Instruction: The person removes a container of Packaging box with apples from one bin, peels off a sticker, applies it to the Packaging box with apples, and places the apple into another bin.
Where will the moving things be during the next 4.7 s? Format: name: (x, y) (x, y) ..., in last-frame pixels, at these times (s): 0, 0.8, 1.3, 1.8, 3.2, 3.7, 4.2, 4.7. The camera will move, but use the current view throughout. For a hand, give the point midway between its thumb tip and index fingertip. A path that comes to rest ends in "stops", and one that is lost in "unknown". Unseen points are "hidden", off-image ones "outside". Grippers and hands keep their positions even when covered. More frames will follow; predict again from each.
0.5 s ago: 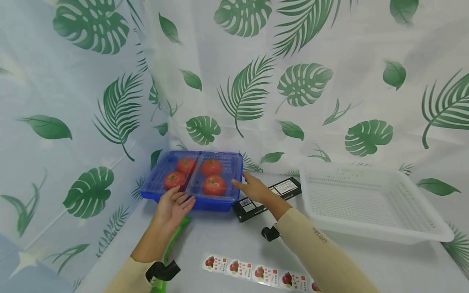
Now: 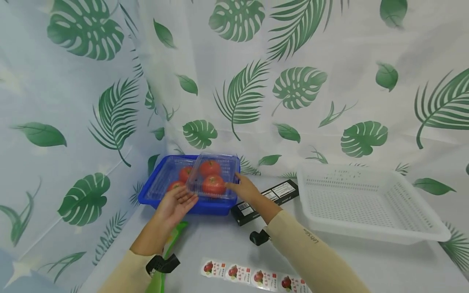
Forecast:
clear plastic box of two apples: (213, 176) (213, 171) (215, 172) (221, 178) (258, 248) (264, 246) (267, 248) (267, 247)
left hand: (194, 186) (195, 188) (200, 182) (204, 185) (231, 224) (241, 218) stops
right hand: (238, 177) (240, 172) (246, 171) (265, 170) (305, 230) (311, 236) stops

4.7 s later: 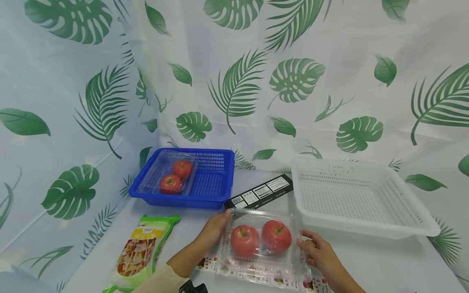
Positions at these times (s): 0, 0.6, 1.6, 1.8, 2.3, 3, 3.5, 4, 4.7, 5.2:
strip of apple stickers: (276, 276) (276, 276) (272, 279) (272, 280) (267, 289) outside stops
apple label sticker: (207, 264) (207, 264) (204, 268) (203, 275) outside (231, 259) (237, 260) (240, 263) (238, 262) (237, 268)
left hand: (239, 213) (221, 237) (211, 268) (211, 274) (218, 290) (246, 252) (245, 250) (246, 252) stops
right hand: (306, 234) (308, 236) (270, 232) (261, 237) (244, 251) (242, 269) (248, 263) (248, 262) (246, 265) (244, 268)

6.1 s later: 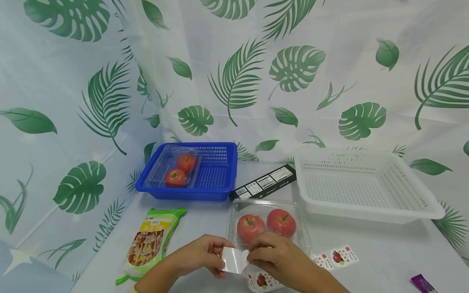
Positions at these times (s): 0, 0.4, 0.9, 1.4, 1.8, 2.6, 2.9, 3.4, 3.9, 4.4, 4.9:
strip of apple stickers: (272, 281) (272, 282) (278, 279) (281, 269) (278, 277) (271, 283) stops
apple label sticker: (245, 257) (248, 267) (254, 257) (261, 248) (267, 241) (274, 229) (272, 230) (269, 226) (271, 227) (267, 223) (266, 223)
left hand: (240, 259) (228, 269) (221, 271) (220, 258) (226, 268) (219, 262) (223, 254) (236, 226) stops
right hand: (256, 262) (258, 264) (265, 258) (276, 241) (282, 233) (281, 217) (279, 217) (275, 214) (277, 214) (273, 211) (272, 211)

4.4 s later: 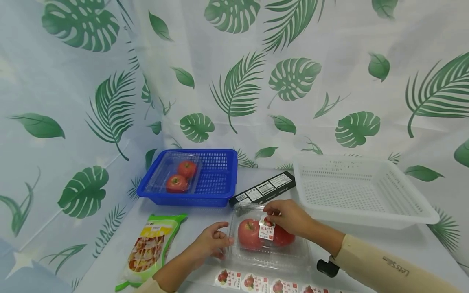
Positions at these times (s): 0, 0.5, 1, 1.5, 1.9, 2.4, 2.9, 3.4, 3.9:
right hand: (273, 215) (272, 215) (271, 216) (271, 221) (272, 230) (281, 236) (287, 221) (282, 228) (293, 239)

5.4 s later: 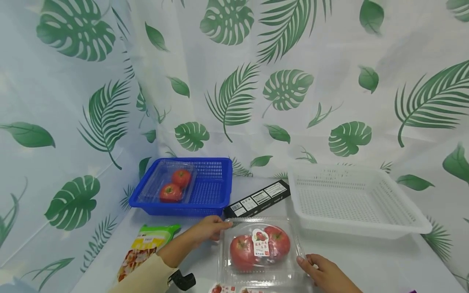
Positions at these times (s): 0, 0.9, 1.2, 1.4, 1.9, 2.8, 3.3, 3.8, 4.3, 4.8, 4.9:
clear plastic box of two apples: (260, 250) (259, 247) (258, 249) (258, 245) (268, 242) (286, 213) (293, 208) (309, 191) (321, 185) (338, 181) (342, 183)
apple label sticker: (261, 243) (259, 238) (259, 240) (260, 233) (270, 230) (285, 202) (295, 196) (315, 179) (330, 173) (346, 171) (350, 171)
left hand: (237, 225) (231, 227) (227, 233) (228, 233) (244, 251) (275, 236) (289, 230) (290, 205) (303, 202) (307, 200) (307, 199)
right hand: (307, 261) (307, 237) (309, 234) (309, 232) (316, 217) (321, 204) (329, 201) (350, 186) (365, 182) (380, 180) (383, 181)

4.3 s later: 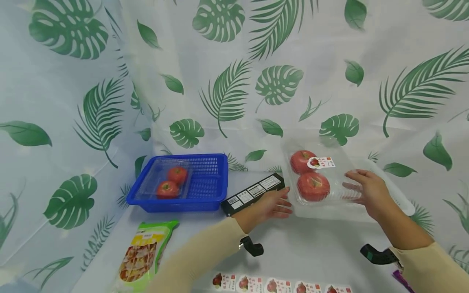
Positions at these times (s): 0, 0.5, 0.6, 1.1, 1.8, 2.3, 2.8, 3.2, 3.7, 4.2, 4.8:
clear plastic box of two apples: (314, 175) (329, 171) (332, 172) (348, 177) (355, 186) (352, 187) stops
apple label sticker: (321, 163) (336, 161) (340, 161) (354, 168) (356, 176) stops
left hand: (297, 193) (301, 191) (300, 190) (300, 190) (300, 189) (300, 190) (300, 194) (289, 192) (262, 176) (220, 160) (188, 156)
right hand: (354, 170) (367, 169) (370, 169) (391, 173) (398, 178) (398, 185) (400, 188) (389, 182) (329, 173) (286, 169) (233, 180)

